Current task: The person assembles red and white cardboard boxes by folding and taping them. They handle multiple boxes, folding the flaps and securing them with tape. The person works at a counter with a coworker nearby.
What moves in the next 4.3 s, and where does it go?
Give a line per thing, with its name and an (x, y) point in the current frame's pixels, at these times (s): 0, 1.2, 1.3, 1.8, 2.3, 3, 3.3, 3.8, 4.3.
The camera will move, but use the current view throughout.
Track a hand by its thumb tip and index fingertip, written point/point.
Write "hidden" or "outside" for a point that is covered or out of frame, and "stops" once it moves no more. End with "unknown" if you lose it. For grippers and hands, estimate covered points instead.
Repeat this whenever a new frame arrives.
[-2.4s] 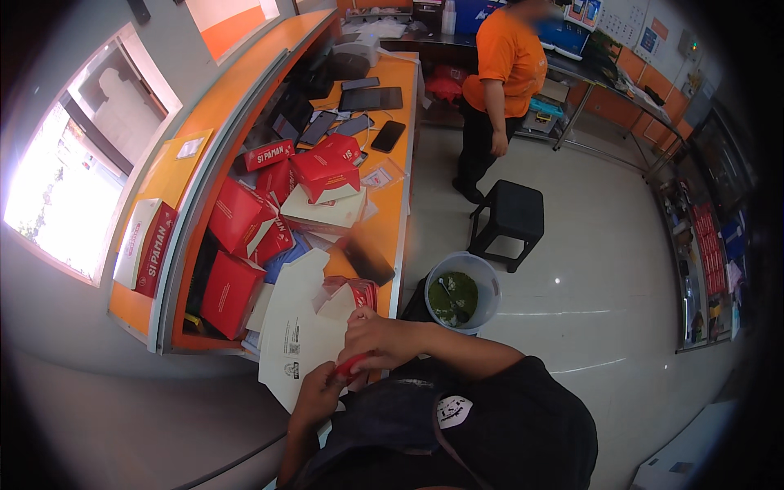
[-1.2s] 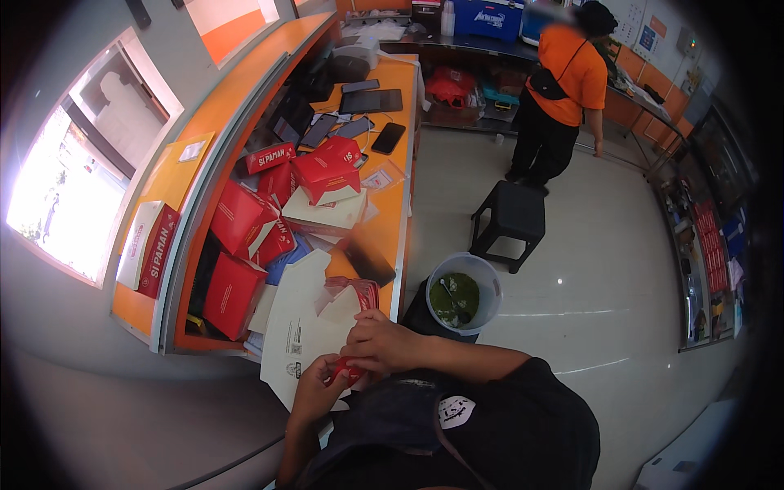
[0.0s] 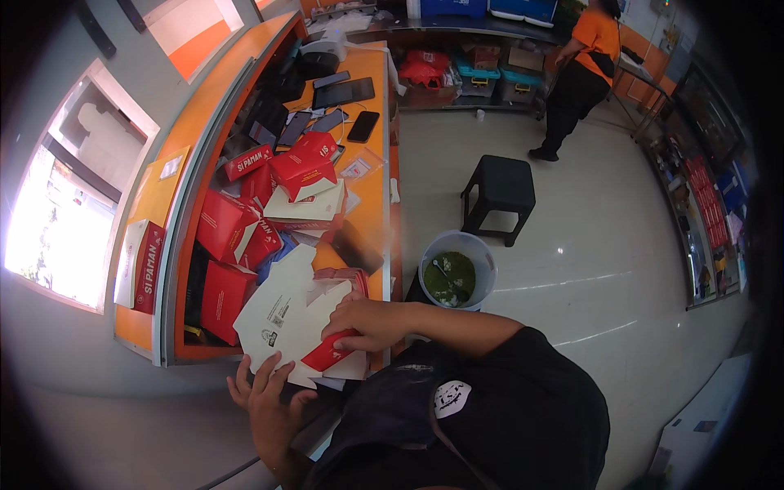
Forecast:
left hand: (307, 386)/(291, 369) (286, 351)/(288, 349) (278, 346)/(281, 342) (288, 375)/(284, 353) (314, 371)/(295, 364) (322, 376)/(310, 372) (327, 380)/(313, 374) (316, 375)/(306, 368) (311, 374)/(306, 367)
right hand: (342, 349)/(327, 343) (350, 347)/(332, 323) (348, 381)/(329, 356) (353, 343)/(338, 333) (328, 362)/(326, 350) (330, 371)/(331, 364) (328, 380)/(333, 372) (325, 371)/(317, 356) (316, 378)/(309, 363)

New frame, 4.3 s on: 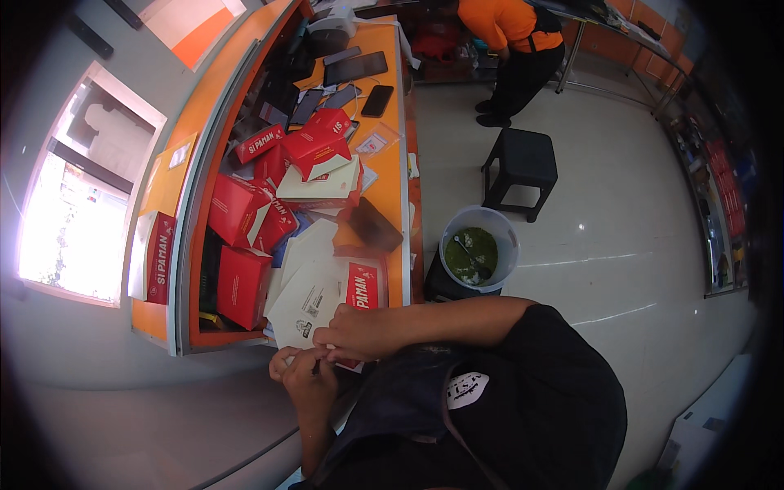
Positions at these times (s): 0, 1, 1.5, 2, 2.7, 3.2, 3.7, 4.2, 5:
red and white cardboard food box: (327, 307) (341, 319) (323, 329) (331, 329) (361, 339) (366, 337) (366, 347) (367, 353) (324, 287)
left hand: (328, 358)/(323, 351) (325, 343)/(306, 320) (286, 343)/(290, 338) (278, 343)/(283, 329) (305, 332)/(312, 322) (317, 333)/(319, 323) (328, 347)/(298, 309) (329, 357)/(308, 328) (298, 346)/(319, 301)
right hand: (332, 363)/(325, 347) (340, 374)/(331, 354) (404, 163)/(414, 136) (466, 129)/(467, 118) (386, 277)/(364, 286) (372, 295)/(359, 295) (370, 302)/(349, 280) (377, 313)/(352, 296) (374, 283)/(377, 230)

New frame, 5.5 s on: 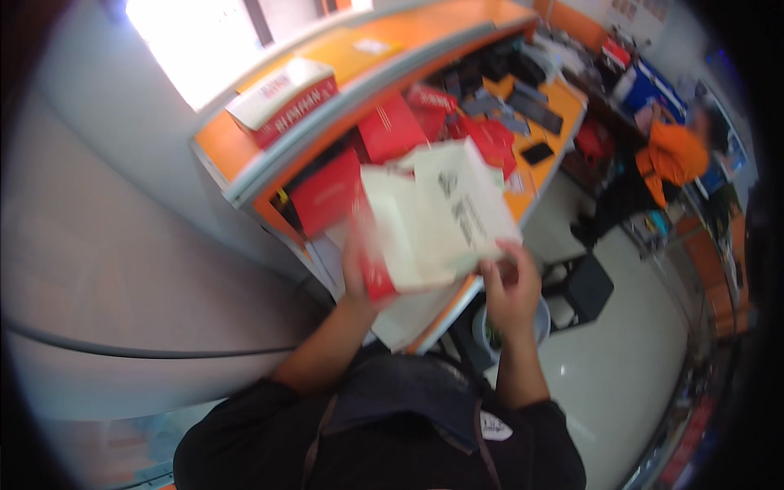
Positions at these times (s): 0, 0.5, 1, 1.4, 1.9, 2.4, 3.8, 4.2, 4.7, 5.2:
red and white cardboard food box: (429, 223) (446, 207) (457, 226) (455, 235) (446, 241) (503, 238) (494, 275) (493, 272) (496, 271) (493, 288)
left hand: (358, 222)/(398, 202) (396, 189)/(434, 180) (398, 199)/(443, 190) (393, 206)/(441, 199) (394, 212)/(439, 206) (368, 201)/(376, 185) (421, 246)/(416, 231) (425, 240)/(433, 217) (438, 250)/(443, 239) (451, 288)/(453, 262)
right hand: (482, 266)/(496, 243) (458, 274)/(491, 245) (451, 288)/(475, 243) (450, 296)/(460, 259) (437, 309)/(433, 267) (492, 287)/(524, 244) (526, 293)/(504, 277) (523, 292)/(508, 270) (513, 299)/(527, 269) (539, 317)/(535, 291)

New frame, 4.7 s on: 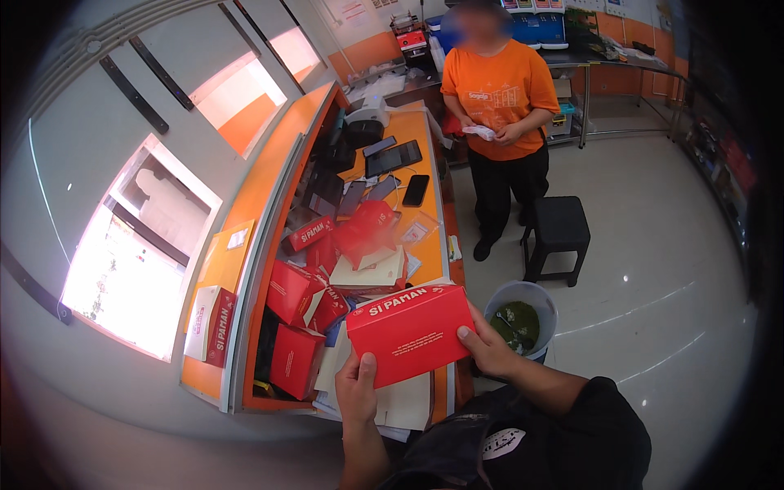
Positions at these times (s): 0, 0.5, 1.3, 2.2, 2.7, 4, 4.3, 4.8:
red and white cardboard food box: (412, 333) (428, 341) (366, 334) (343, 244) stops
red and white cardboard food box: (392, 398) (392, 398) (392, 398) (380, 373) (380, 373) (372, 326) (373, 306) (365, 327)
left hand: (365, 354)/(372, 338) (402, 367)/(398, 344) (334, 347)/(345, 331) (348, 373)/(338, 369) (337, 373)/(331, 367) (287, 385)/(283, 376) (348, 374)/(354, 358) (384, 372)/(390, 370)
right hand: (457, 331)/(455, 296) (497, 317)/(484, 299) (415, 312)/(411, 286) (367, 327)/(368, 315) (403, 329)/(407, 319) (424, 299)/(413, 295) (440, 297)/(434, 307) (424, 288)/(423, 283)

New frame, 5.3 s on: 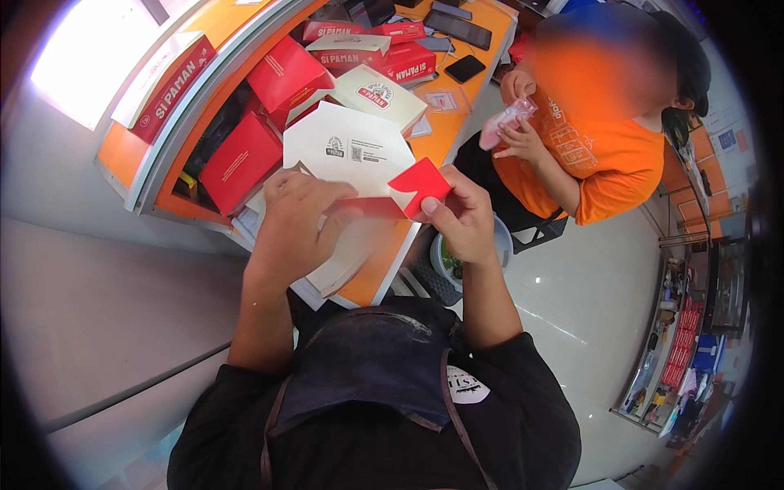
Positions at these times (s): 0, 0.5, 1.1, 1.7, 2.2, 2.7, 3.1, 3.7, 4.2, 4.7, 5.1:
red and white cardboard food box: (358, 171) (363, 204) (371, 197) (369, 198) (366, 196) (368, 200) (383, 187) (379, 189) (382, 187) (381, 196) (387, 189)
left hand: (347, 212)/(343, 200) (348, 279)/(352, 257) (350, 251)/(336, 232) (374, 249)/(378, 239) (377, 253)/(379, 238) (381, 261)/(385, 245) (351, 233)/(354, 198) (360, 211)/(355, 185) (374, 224)/(373, 184) (360, 218)/(371, 194) (362, 225)/(376, 209)
right hand: (416, 205)/(415, 196) (392, 256)/(400, 246) (417, 294)/(416, 273) (404, 223)/(411, 208) (405, 233)/(409, 219) (402, 258)/(405, 247) (422, 226)/(427, 216) (432, 206)/(439, 201) (404, 228)/(412, 215) (407, 234)/(406, 219) (392, 242)/(394, 228)

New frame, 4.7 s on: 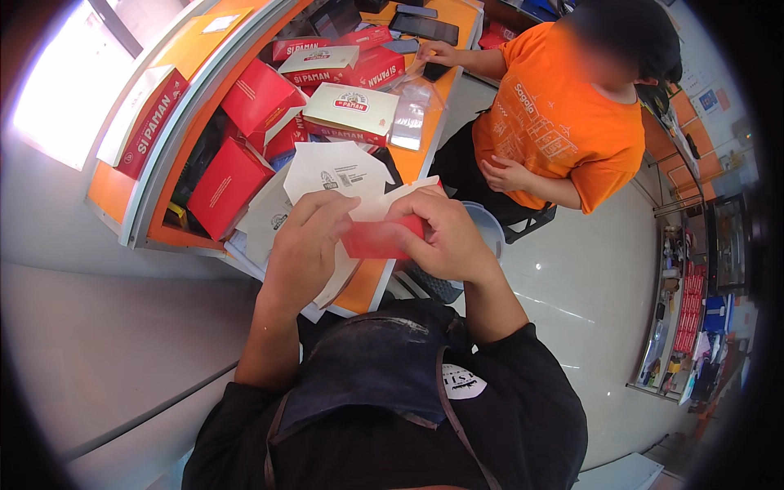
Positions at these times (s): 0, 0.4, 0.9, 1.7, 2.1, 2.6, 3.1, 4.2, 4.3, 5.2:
red and white cardboard food box: (361, 202) (366, 195) (362, 207) (320, 236) (357, 271) (355, 291) (346, 205) (308, 179) (297, 188) (290, 202)
left hand: (345, 226)/(353, 202) (348, 233)/(360, 215) (303, 205)/(280, 162) (271, 201)/(282, 178) (310, 231)/(315, 198) (303, 261)/(310, 188) (251, 224)/(290, 186) (240, 179)/(278, 149) (240, 180)/(280, 150) (240, 192)/(277, 160)
right hand: (393, 237)/(389, 222) (378, 246)/(379, 232) (373, 255)/(374, 225) (469, 165)/(429, 151) (447, 224)/(390, 199) (392, 228)/(387, 185) (421, 198)/(439, 164) (351, 238)/(364, 208) (349, 246)/(349, 221) (341, 260)/(331, 209)

